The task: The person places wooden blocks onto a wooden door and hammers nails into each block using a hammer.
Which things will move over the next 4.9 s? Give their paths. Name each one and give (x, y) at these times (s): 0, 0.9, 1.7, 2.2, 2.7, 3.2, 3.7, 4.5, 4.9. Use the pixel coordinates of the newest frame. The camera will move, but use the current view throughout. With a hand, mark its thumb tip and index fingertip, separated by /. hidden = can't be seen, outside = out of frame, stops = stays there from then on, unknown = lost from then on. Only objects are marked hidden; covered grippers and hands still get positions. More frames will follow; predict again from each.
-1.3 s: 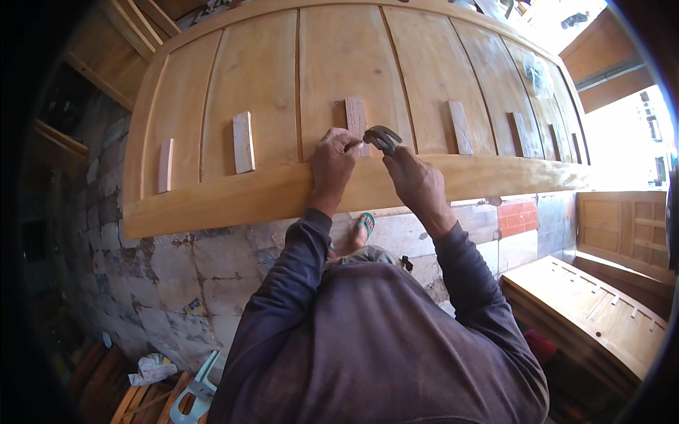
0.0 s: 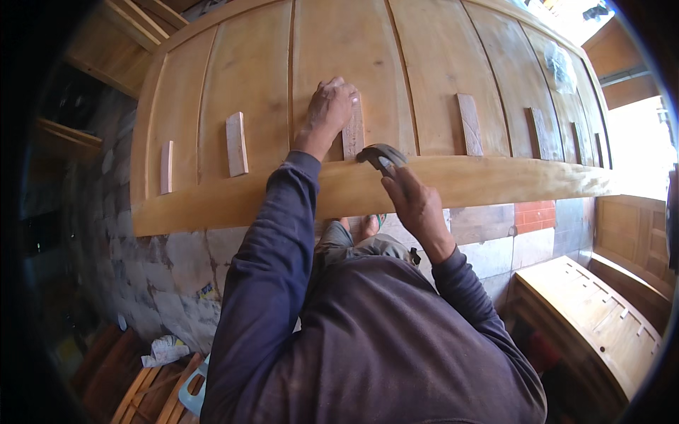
claw hammer with wooden handle: (386, 164) (405, 139) (427, 145) (382, 159) (392, 158) (401, 149) (413, 147) (414, 141) (414, 141)
left hand: (355, 98)/(354, 92) (356, 102)/(355, 100) (352, 101)/(354, 100) (356, 104)/(356, 101) (354, 104)/(356, 102) (355, 106)/(357, 97) (347, 106)/(349, 90) (259, 125)/(250, 108) (204, 151)/(184, 144)
right hand: (386, 184)/(394, 176) (391, 165)/(404, 146) (393, 168)/(404, 152) (384, 174)/(394, 159) (383, 174)/(390, 160) (398, 161)/(404, 165) (430, 157)/(436, 160) (443, 155)/(443, 159) (438, 150)/(439, 153)

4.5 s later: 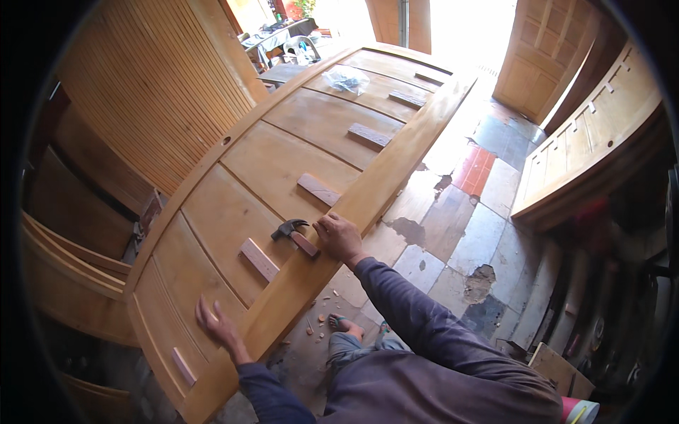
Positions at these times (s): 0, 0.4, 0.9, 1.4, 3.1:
left hand: (214, 303)/(202, 297) (200, 345)/(184, 349) (203, 343)/(192, 347) stops

